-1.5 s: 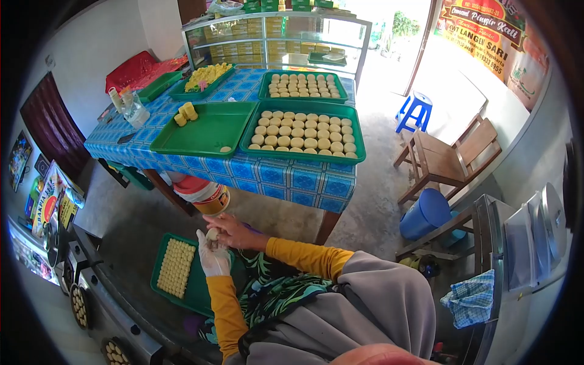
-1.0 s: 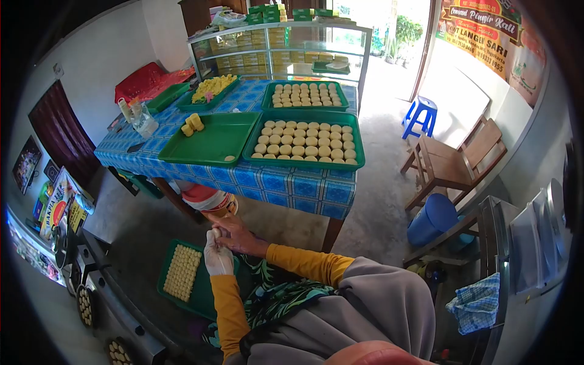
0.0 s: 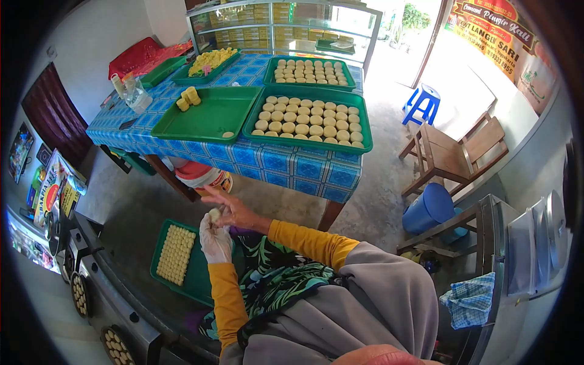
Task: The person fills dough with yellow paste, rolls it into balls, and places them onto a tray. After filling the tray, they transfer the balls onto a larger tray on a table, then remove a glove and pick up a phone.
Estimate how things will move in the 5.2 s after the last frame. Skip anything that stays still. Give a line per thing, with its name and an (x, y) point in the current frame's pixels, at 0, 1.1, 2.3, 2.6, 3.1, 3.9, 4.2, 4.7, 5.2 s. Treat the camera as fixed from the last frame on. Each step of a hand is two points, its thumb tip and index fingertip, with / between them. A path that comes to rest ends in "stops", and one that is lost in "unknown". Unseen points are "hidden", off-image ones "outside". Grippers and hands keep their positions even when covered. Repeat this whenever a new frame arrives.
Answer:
pale round dough ball: (214, 215) (227, 202) (217, 210) (211, 217) (208, 216) (204, 214) (205, 211) (219, 207) (228, 209)
left hand: (206, 213)/(212, 204) (220, 196)/(223, 189) (204, 205)/(208, 200) (203, 209)/(204, 204) (205, 211)/(202, 201) (192, 211)/(199, 198) (196, 211)/(197, 202) (215, 205)/(216, 198) (217, 204)/(220, 199)
right hand: (219, 227)/(204, 188) (230, 210)/(228, 176) (228, 193)/(209, 185) (216, 210)/(206, 185) (215, 207)/(204, 184) (206, 190)/(194, 173) (209, 217)/(203, 188) (224, 215)/(222, 182) (228, 218)/(227, 182)

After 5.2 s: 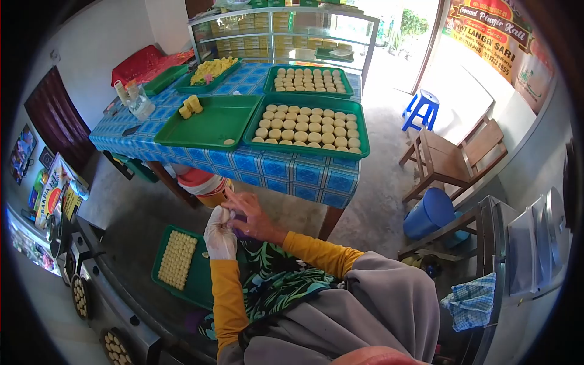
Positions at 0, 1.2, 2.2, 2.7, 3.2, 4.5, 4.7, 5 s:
pale round dough ball: (229, 214) (219, 206) (203, 225) (200, 242) (253, 204) (235, 139) (234, 134) (234, 134)
dark green tray of small dough pieces: (190, 266) (190, 266) (190, 266) (190, 266) (190, 266) (197, 241) stops
left hand: (218, 209)/(221, 204) (208, 202)/(216, 193) (198, 230)/(198, 224) (190, 248)/(194, 239) (183, 273)/(180, 271) (191, 267)/(183, 268) (184, 263)/(186, 266) (186, 262)/(185, 262)
right hand: (228, 223)/(228, 187) (220, 215)/(218, 186) (204, 227)/(202, 225) (200, 237)/(197, 234) (251, 187)/(249, 190) (218, 151)/(196, 153) (227, 215)/(220, 213) (201, 211)/(203, 216)

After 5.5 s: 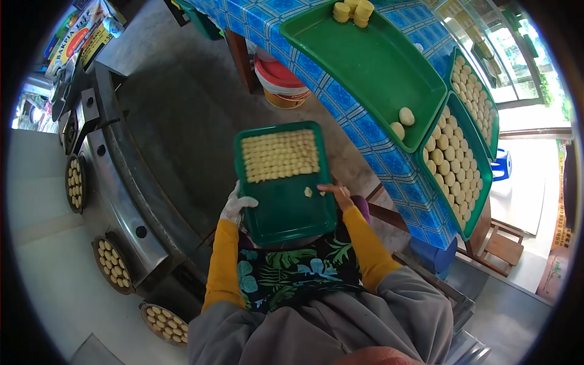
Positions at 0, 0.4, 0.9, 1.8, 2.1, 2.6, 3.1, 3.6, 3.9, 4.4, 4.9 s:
dark green tray of small dough pieces: (285, 182) (338, 156) (333, 161) (333, 161) (333, 161) (333, 161) (333, 161) (333, 161) (333, 161) (333, 161) hidden
left hand: (252, 200)/(247, 178) (316, 134)/(314, 117) (282, 159)/(268, 137) unknown
right hand: (321, 185)/(324, 173) (374, 175)/(369, 169) (373, 214)/(373, 211) (507, 122)/(501, 97) (465, 169)/(465, 159) (204, 1)/outside outside outside outside unknown

